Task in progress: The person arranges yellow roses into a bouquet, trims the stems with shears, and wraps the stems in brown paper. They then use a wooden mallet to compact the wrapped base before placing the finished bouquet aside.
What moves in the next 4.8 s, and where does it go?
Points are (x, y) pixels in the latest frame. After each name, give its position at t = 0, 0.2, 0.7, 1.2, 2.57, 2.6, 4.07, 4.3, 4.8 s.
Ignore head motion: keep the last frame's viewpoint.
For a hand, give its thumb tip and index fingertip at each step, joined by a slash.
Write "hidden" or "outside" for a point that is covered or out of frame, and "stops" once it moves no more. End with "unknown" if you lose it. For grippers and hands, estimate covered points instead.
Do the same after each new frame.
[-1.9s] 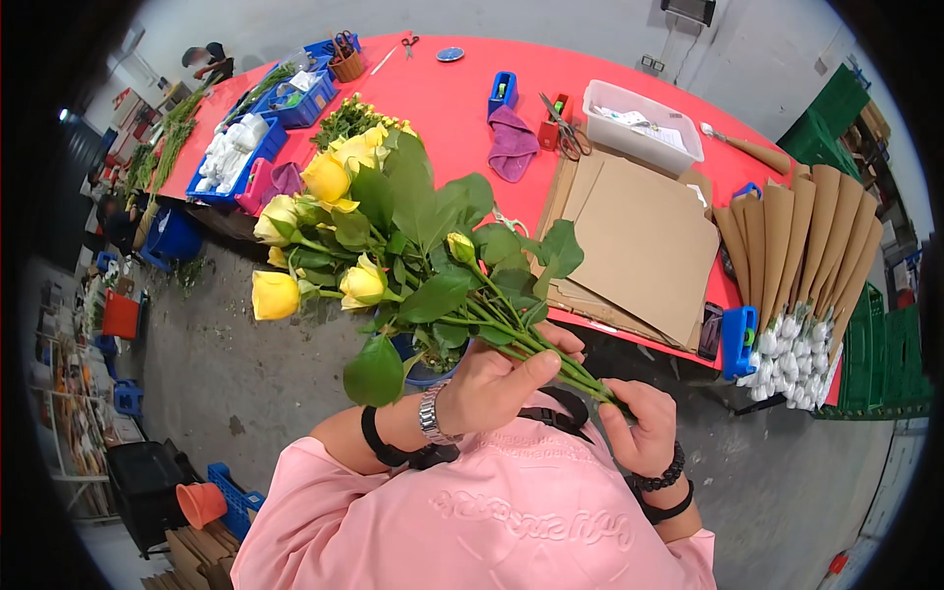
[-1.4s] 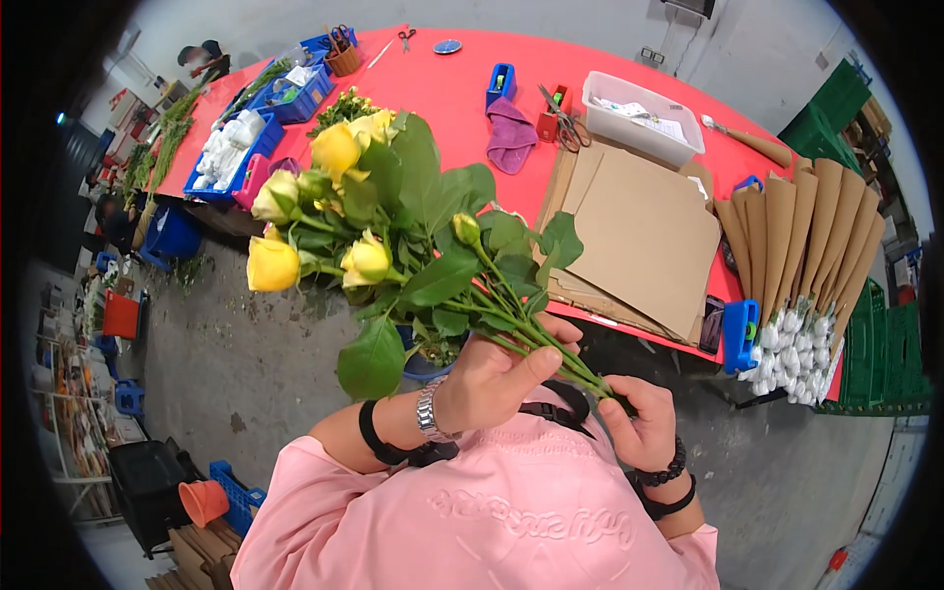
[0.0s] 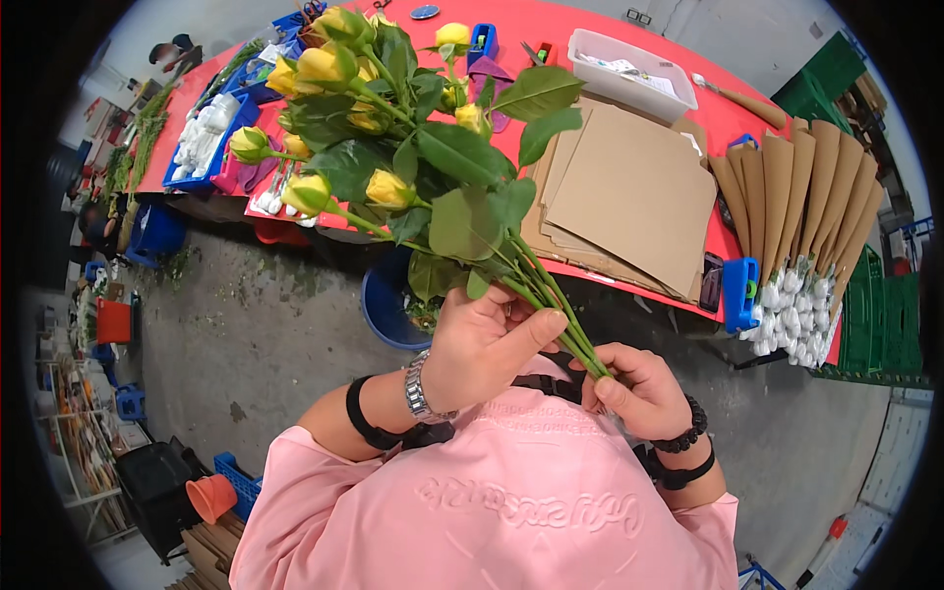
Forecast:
bunch of yellow roses: (443, 192) (442, 187) (438, 182) (474, 183) (471, 180) (469, 178) (687, 307) (720, 272) (737, 206)
left hand: (554, 318)/(556, 301) (555, 317)/(554, 302) (555, 322)/(541, 306) (527, 271)/(530, 253) (517, 323)/(530, 284) (519, 323)/(534, 281) (672, 359)/(693, 334) (646, 312)/(643, 295) (605, 267)/(625, 235)
right hand: (600, 378)/(578, 371) (598, 378)/(576, 371) (593, 360)/(581, 341) (605, 342)/(607, 317) (596, 345)/(577, 334) (592, 346)/(573, 335) (654, 359)/(660, 329) (693, 341)/(687, 325) (745, 292)/(726, 285)

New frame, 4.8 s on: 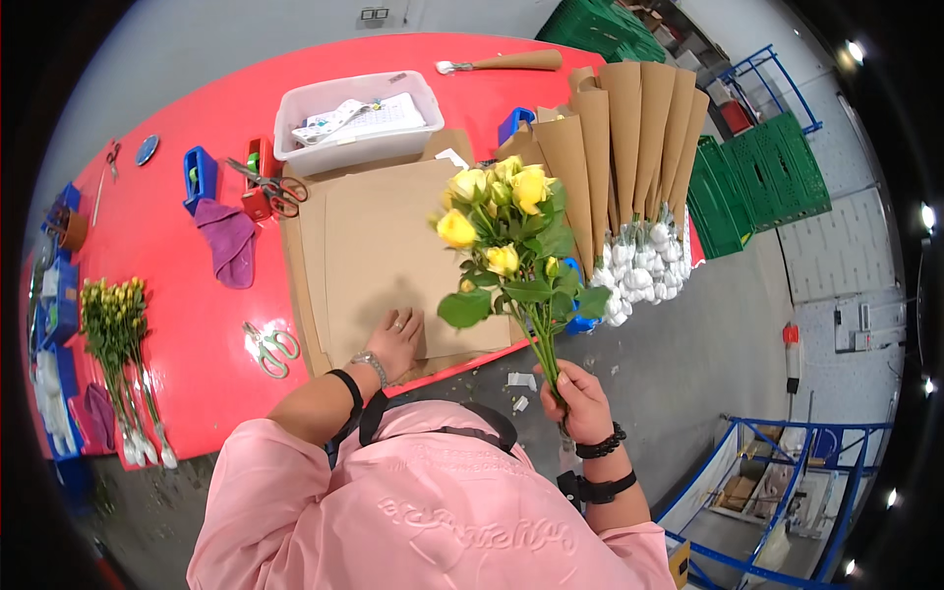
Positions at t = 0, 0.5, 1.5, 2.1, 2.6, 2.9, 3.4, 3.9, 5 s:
bunch of yellow roses: (519, 265) (480, 218) hidden (411, 290) (408, 320) (416, 321) (410, 316) (422, 317) (488, 333)
brown wrapping paper sheet: (395, 251) (384, 258) (405, 276) (400, 271) (367, 294) (380, 295) (380, 292) (380, 287) (495, 348)
left hand: (415, 363)/(418, 320) (410, 349)/(403, 349) (369, 270)/(363, 270) (394, 307)/(382, 280) (402, 334)/(406, 308) (398, 337)/(407, 310) (413, 316)/(411, 281) (414, 314)/(417, 290) (478, 368)/(456, 337)
right hand: (560, 372)/(537, 367) (525, 323)/(514, 316) (497, 264)/(503, 255) (421, 306)/(433, 281) (424, 339)/(435, 314) (418, 337)/(432, 318) (430, 318)/(444, 300) (440, 331)/(446, 313) (587, 319)/(589, 312)

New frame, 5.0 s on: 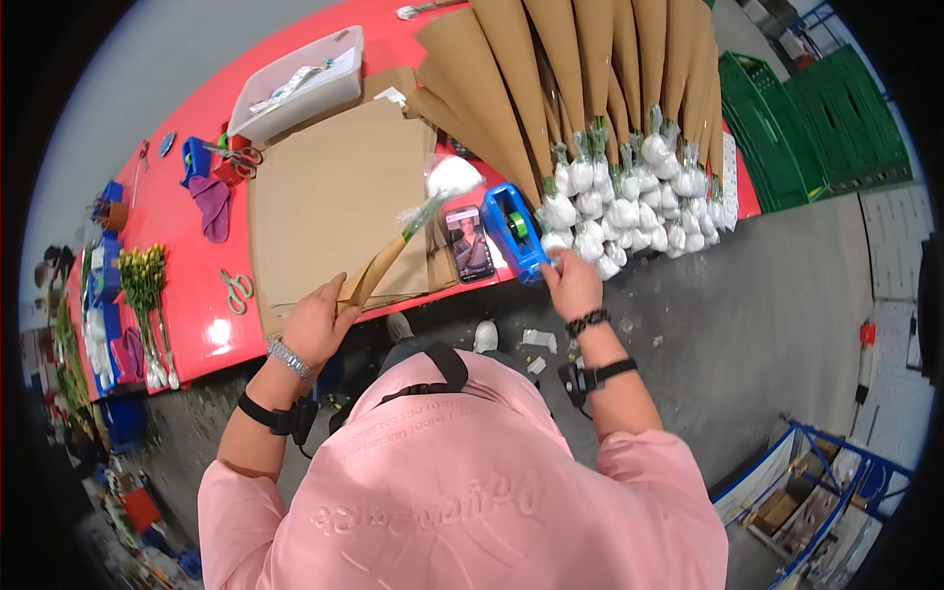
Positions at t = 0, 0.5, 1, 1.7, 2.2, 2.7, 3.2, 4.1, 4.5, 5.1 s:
bunch of yellow roses: (376, 273) (376, 328) (358, 371) (393, 447) (491, 247) (768, 170) (767, 151) (648, 19) (631, 22) (617, 26)
brown wrapping paper sheet: (361, 288) (367, 348) (308, 429) (354, 483) (467, 231) (786, 144) (785, 126) outside outside outside
left hand: (353, 310)/(339, 275) (374, 351)/(354, 315) (380, 366)/(350, 328) (411, 437)/(412, 415) (489, 345)/(500, 310) (413, 432)/(405, 432) (421, 429)/(425, 432) (423, 425)/(424, 427) (444, 488)/(439, 493) (358, 485)/(361, 484)
right hand: (545, 266)/(552, 257) (571, 281)/(576, 282) (388, 346)/(402, 350) (435, 427)/(418, 410) (582, 319)/(592, 302) (710, 217)/(709, 224) (712, 202)/(710, 208) (631, 68)/(658, 52) (620, 79)/(649, 51) (541, 259)/(549, 240)

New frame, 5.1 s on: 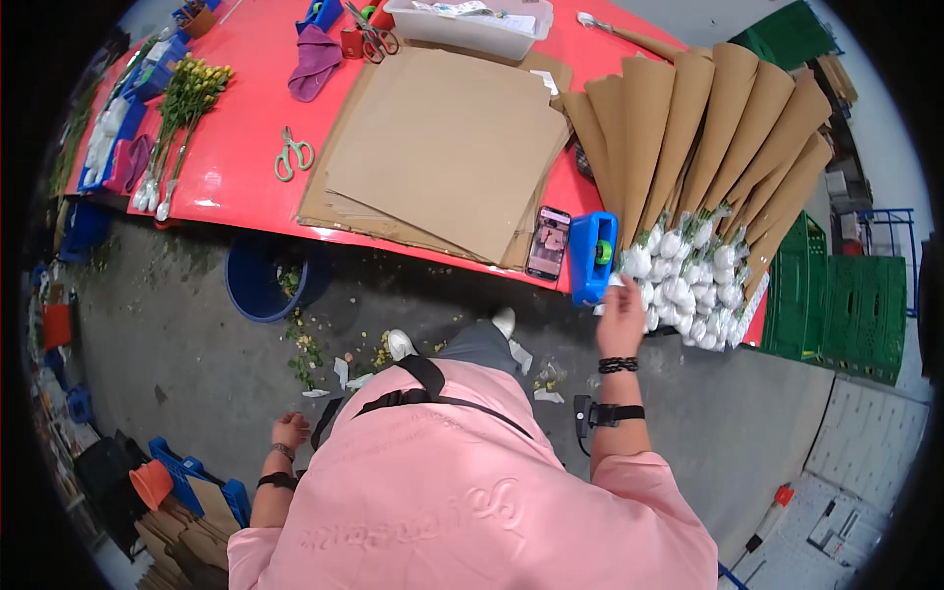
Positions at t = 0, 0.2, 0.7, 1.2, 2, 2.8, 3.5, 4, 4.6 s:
bunch of yellow roses: (181, 106) (181, 106) (181, 106) (181, 106) (181, 103) (192, 125) (320, 152) (276, 144) (286, 154)
left hand: (300, 414)/(302, 414) (278, 406)/(281, 407) (255, 383)/(257, 384) (177, 237)/(177, 240) (168, 147)/(165, 150) (249, 149)/(265, 153) (403, 251)/(433, 233) (375, 245)/(424, 217) (462, 254)/(496, 217)
right hand: (608, 290)/(619, 277) (531, 336)/(537, 321) (462, 293)/(469, 285) (465, 302)/(472, 298) (458, 392)/(463, 395) (460, 335)/(471, 316) (425, 310)/(442, 285) (427, 290)/(439, 260) (506, 284)/(517, 251)

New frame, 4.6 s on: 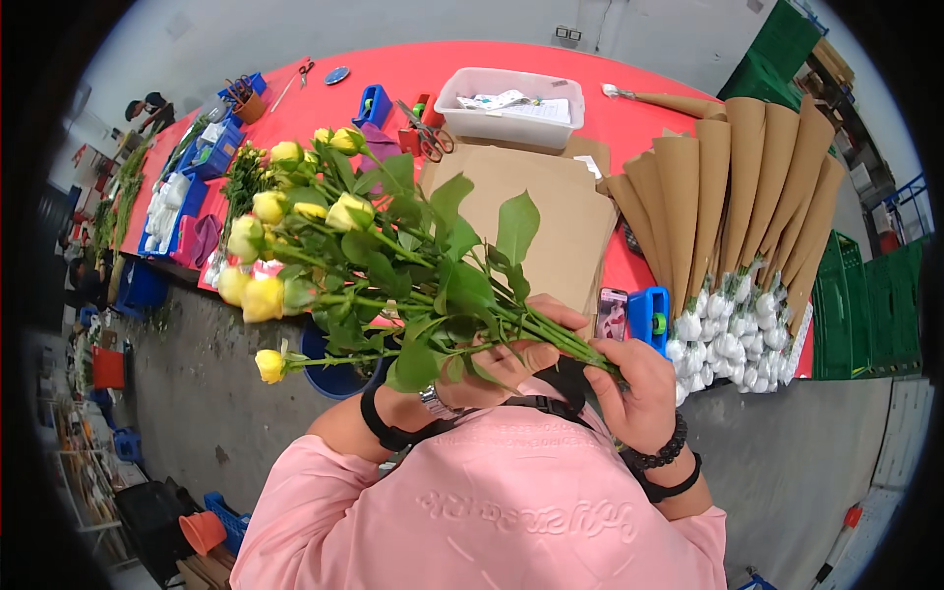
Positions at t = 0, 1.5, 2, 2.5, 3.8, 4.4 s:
bunch of yellow roses: (406, 273) (461, 267) (441, 277) (438, 280) (445, 305) (444, 312)
left hand: (562, 355)/(581, 321) (587, 347)/(594, 315) (586, 361)/(596, 349) (586, 368)/(604, 331) (605, 369)/(619, 342) (600, 375)/(618, 352)
right hand: (591, 370)/(598, 345) (623, 365)/(631, 346) (608, 383)/(615, 353) (608, 383)/(618, 356) (607, 379)/(621, 357) (610, 386)/(619, 360)

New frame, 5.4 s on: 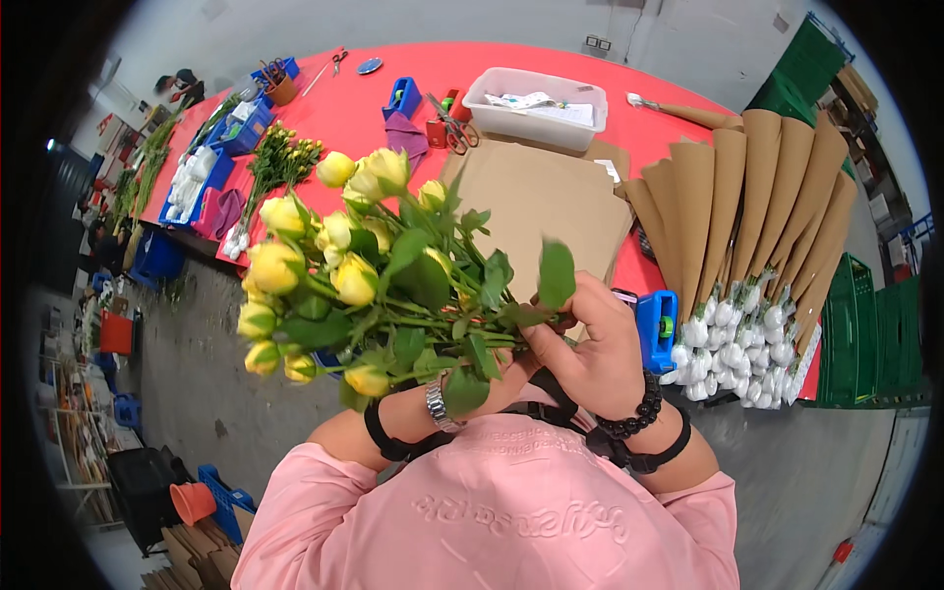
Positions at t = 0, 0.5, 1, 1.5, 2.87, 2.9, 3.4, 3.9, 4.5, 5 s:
bunch of yellow roses: (406, 295) (364, 301) (377, 281) (366, 270) (385, 238) (388, 233) (423, 249) (470, 233) (498, 271) (531, 278)
green rose leaf sprig: (552, 283) (653, 311) (307, 436) hidden hidden hidden hidden hidden hidden hidden
left hand: (548, 357)/(556, 328) (498, 329)/(511, 313) (496, 322)/(512, 315) (486, 316)/(503, 301) (456, 319)/(490, 322) (457, 318)/(492, 320) (522, 333)/(546, 315) (548, 323)/(556, 311) (576, 360)/(590, 335) (606, 372)/(620, 350)
right hand: (535, 328)/(537, 303) (570, 310)/(586, 303) (374, 420)/(316, 379) (523, 343)/(526, 322) (501, 351)/(511, 322) (502, 351)/(512, 321) (565, 362)/(570, 336) (611, 379)/(613, 359) (636, 404)/(640, 385) (658, 412)/(666, 393)

